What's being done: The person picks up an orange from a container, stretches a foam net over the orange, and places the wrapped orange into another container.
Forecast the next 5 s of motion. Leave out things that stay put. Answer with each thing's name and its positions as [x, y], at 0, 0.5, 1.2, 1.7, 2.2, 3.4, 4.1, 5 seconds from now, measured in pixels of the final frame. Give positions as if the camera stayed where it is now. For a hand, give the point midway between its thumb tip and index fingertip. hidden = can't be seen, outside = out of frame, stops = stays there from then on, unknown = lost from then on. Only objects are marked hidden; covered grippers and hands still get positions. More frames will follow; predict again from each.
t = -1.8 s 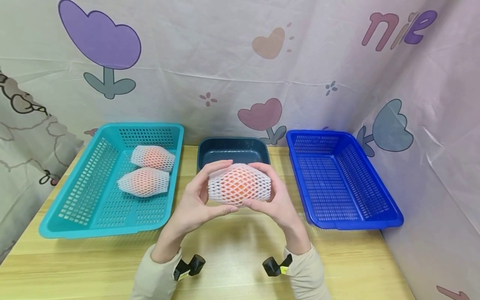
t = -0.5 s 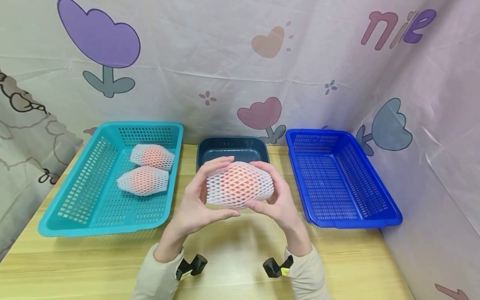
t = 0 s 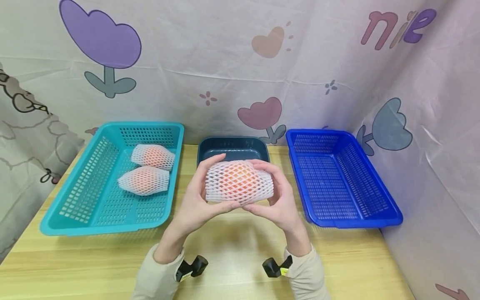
left hand: [226, 181] [228, 189] [229, 186] [226, 183] [218, 176] [228, 186] [227, 187] [219, 172]
right hand: [245, 185] [245, 184] [246, 185] [245, 191] [249, 186] [248, 185] [248, 184] [252, 176]

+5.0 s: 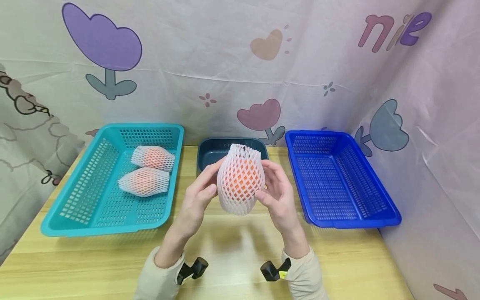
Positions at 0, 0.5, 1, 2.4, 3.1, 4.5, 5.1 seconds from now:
orange in white foam net: [241, 178] [243, 174] [240, 176] [238, 173] [237, 174] [231, 187] [170, 184]
left hand: [219, 173] [221, 174] [227, 180] [224, 173] [231, 177] [219, 187] [156, 182]
right hand: [252, 176] [255, 169] [251, 169] [244, 172] [244, 172] [231, 184] [170, 181]

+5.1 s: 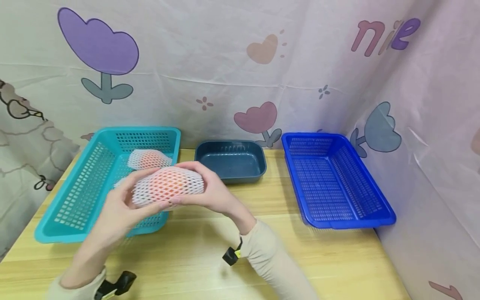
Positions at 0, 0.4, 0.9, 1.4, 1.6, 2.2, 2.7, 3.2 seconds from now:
orange in white foam net: [168, 187] [125, 195] [124, 209] [124, 211] [124, 212] [125, 213] [125, 211] hidden
left hand: [154, 186] [111, 191] [110, 202] [115, 202] [119, 203] [125, 206] [123, 205] unknown
right hand: [168, 184] [126, 191] [118, 206] [117, 207] [119, 208] stops

